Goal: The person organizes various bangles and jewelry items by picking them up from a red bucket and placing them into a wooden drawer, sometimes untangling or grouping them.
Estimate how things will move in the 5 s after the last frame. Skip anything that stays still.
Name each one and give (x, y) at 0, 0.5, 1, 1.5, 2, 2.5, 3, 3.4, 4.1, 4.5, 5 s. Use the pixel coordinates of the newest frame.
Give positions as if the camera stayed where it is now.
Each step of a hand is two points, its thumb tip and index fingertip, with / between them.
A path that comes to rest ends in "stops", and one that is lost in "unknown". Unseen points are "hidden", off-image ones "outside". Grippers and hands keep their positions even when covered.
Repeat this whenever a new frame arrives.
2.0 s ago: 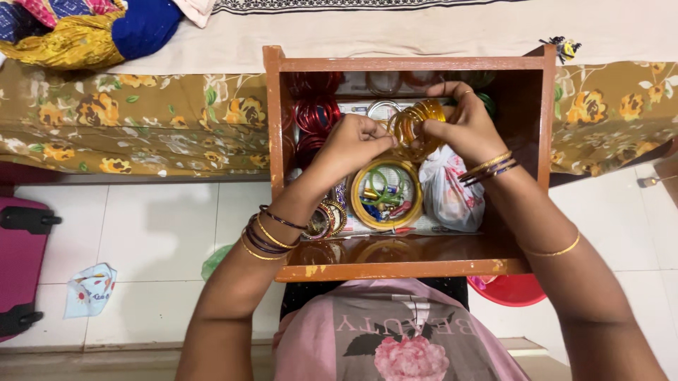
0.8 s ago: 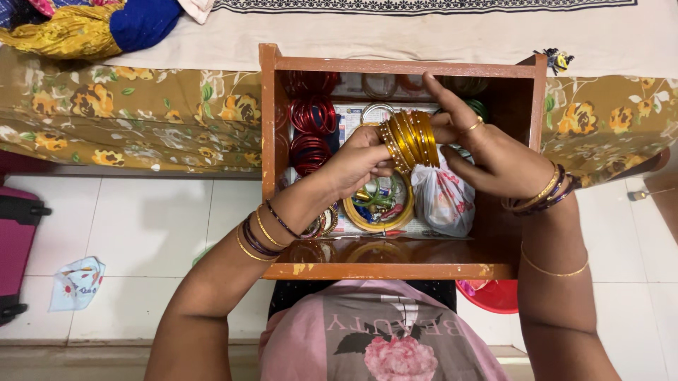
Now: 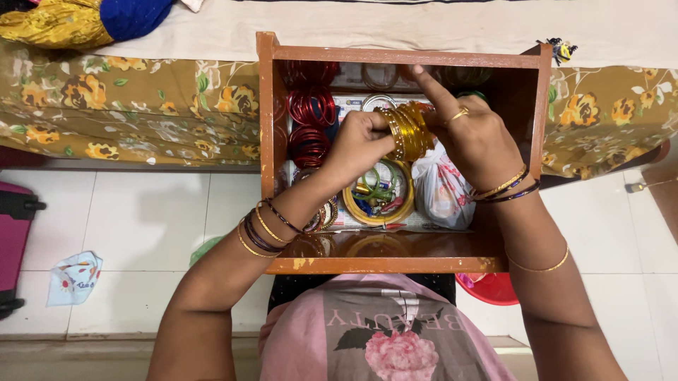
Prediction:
bunch of yellow-gold bangles: (406, 132) (386, 143) (375, 146) (376, 149) (376, 141) (384, 151) (389, 163) (382, 165) (351, 118) (349, 120) (364, 124)
thin silver and gold bangles: (377, 105) (377, 105) (377, 105) (377, 105) (377, 105) (377, 105) (377, 105) (377, 105) (377, 105) (377, 105) (394, 112)
left hand: (398, 138)/(406, 131) (384, 140)/(380, 135) (353, 142)/(357, 136) (365, 131)/(363, 133) (364, 128)/(365, 130) (376, 131)/(377, 137) (375, 134)/(380, 139) (390, 145)/(392, 149) (350, 99)/(352, 101) (339, 86)/(340, 89) (354, 97)/(354, 99)
right hand: (430, 122)/(421, 70) (411, 137)/(414, 84) (387, 144)/(395, 110) (389, 139)/(400, 106) (394, 132)/(405, 103) (398, 137)/(407, 102) (393, 144)/(405, 121) (400, 129)/(429, 106) (408, 100)/(420, 91) (383, 123)/(399, 105) (383, 120)/(394, 111)

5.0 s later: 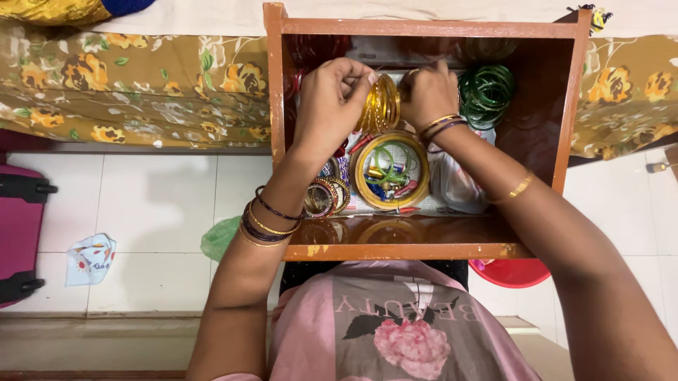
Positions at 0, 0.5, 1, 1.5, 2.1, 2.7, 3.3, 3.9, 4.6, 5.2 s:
bunch of yellow-gold bangles: (379, 104) (378, 118) (386, 128) (391, 126) (398, 114) (400, 114) (398, 116) (394, 117) (399, 121) (401, 122)
thin silver and gold bangles: (414, 94) (437, 100) (423, 92) (418, 93) (423, 85) (429, 83) (430, 90) (448, 82) (420, 108) (420, 113)
left hand: (369, 74)/(369, 76) (379, 89)/(379, 91) (393, 102)/(395, 103) (391, 98)/(387, 101) (392, 89)/(397, 95) (393, 88)/(403, 85) (394, 86)/(403, 86) (395, 90)/(403, 92) (405, 94)/(415, 94) (407, 97)/(416, 95)
right hand: (398, 99)/(409, 89) (444, 75)/(436, 80) (399, 111)/(404, 107) (407, 101)/(409, 105) (414, 89)/(414, 95) (416, 92)/(413, 94) (423, 90)/(423, 90) (442, 76)/(439, 80) (439, 107)/(426, 97) (424, 119)/(417, 93)

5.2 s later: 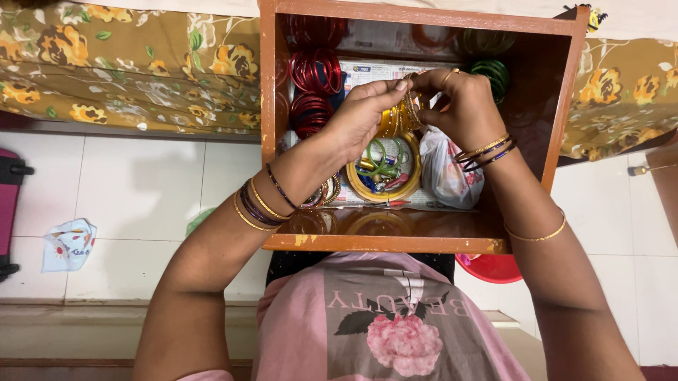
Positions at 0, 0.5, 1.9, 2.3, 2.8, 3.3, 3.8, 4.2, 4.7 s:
bunch of yellow-gold bangles: (396, 114) (405, 114) (412, 114) (436, 103) (422, 101) (411, 100) (406, 107) (392, 124) (395, 130)
thin silver and gold bangles: (416, 106) (428, 93) (439, 98) (448, 102) (434, 112) (419, 100) (418, 101) (405, 128) hidden
left hand: (403, 89)/(412, 87) (402, 84)/(415, 79) (409, 98)/(421, 94) (404, 92)/(420, 94) (417, 109)/(424, 113) (404, 87)/(414, 89) (394, 97)/(398, 97) (385, 93)/(383, 94) (395, 92)/(396, 84)
right hand: (420, 112)/(414, 85) (426, 97)/(432, 83) (423, 117)/(456, 47) (468, 102)/(476, 95) (418, 124)/(428, 108) (425, 106)/(432, 101) (437, 88)/(434, 92) (421, 110)/(427, 109) (420, 120)/(418, 108)

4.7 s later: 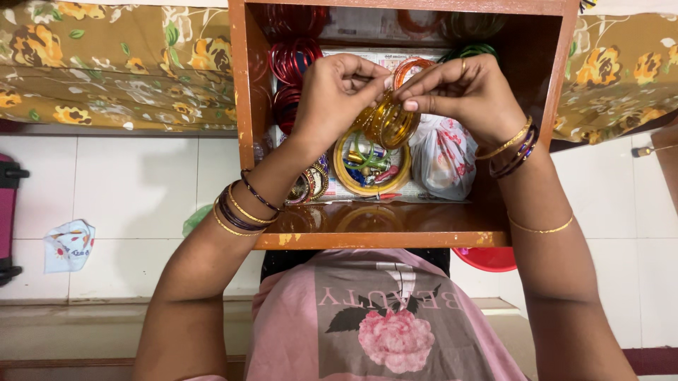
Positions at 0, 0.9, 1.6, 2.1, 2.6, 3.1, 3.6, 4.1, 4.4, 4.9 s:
bunch of yellow-gold bangles: (387, 120) (390, 107) (379, 106) (370, 104) (373, 120) (385, 126) (386, 128) (394, 129) (386, 126) (373, 119)
left hand: (385, 79)/(386, 71) (383, 85)/(388, 67) (358, 83)/(368, 77) (346, 80)/(343, 74) (369, 97)/(357, 110) (377, 113)/(377, 115) (387, 113)/(380, 113) (383, 104)/(376, 103) (376, 107)/(373, 109) (373, 108)/(371, 108)
right hand: (411, 108)/(409, 95) (417, 94)/(417, 83) (404, 92)/(404, 82) (403, 93)/(402, 82) (388, 114)/(388, 105) (390, 104)/(395, 95) (393, 94)/(397, 87) (402, 95)/(426, 83) (400, 107)/(398, 98) (388, 114)/(393, 105)

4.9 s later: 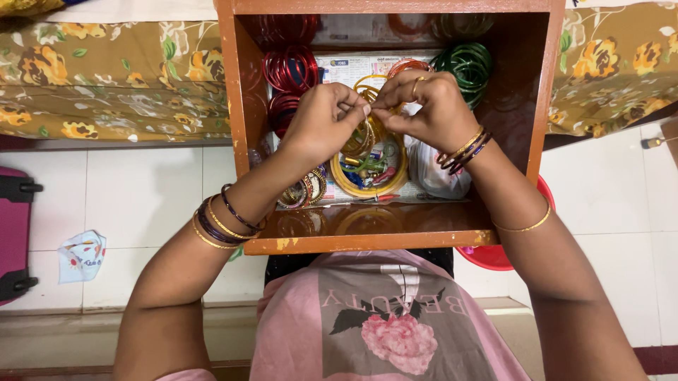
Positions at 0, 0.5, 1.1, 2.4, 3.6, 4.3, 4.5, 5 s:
bunch of yellow-gold bangles: (366, 122) (364, 126) (357, 130) (370, 126) (356, 124) (356, 128) (356, 129) (359, 134)
left hand: (365, 111)/(364, 111) (358, 112)/(355, 113) (360, 118)/(357, 119) (365, 119)/(364, 118) (357, 109)/(358, 108) (345, 111)/(340, 113) (345, 114)/(340, 115) (362, 109)/(361, 117)

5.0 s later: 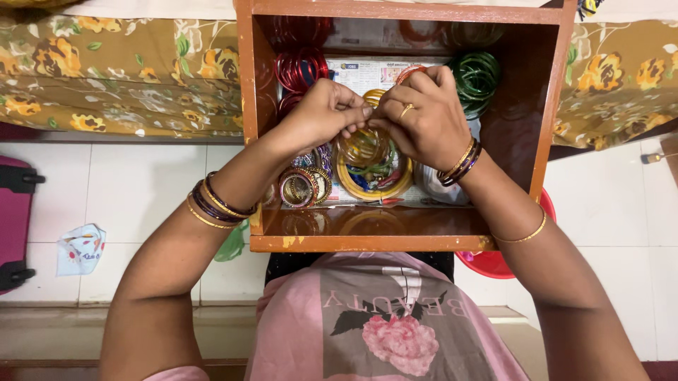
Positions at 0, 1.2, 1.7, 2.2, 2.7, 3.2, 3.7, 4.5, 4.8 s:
bunch of yellow-gold bangles: (366, 135) (370, 124) (372, 139) (368, 143) (372, 142) stops
left hand: (370, 111)/(368, 119) (359, 102)/(357, 102) (369, 112)/(368, 110) (366, 114)/(365, 114) (365, 114)/(363, 115) (362, 109)/(359, 110) (363, 117)/(360, 118) (364, 117)/(369, 109) (368, 115)/(372, 108)
right hand: (376, 123)/(383, 113) (383, 96)/(390, 87) (385, 109)/(389, 102) (381, 121)/(377, 111) (381, 122)/(381, 114) (376, 123)/(380, 114) (374, 124)/(382, 120) (382, 111)/(390, 109) (389, 115)/(390, 108)

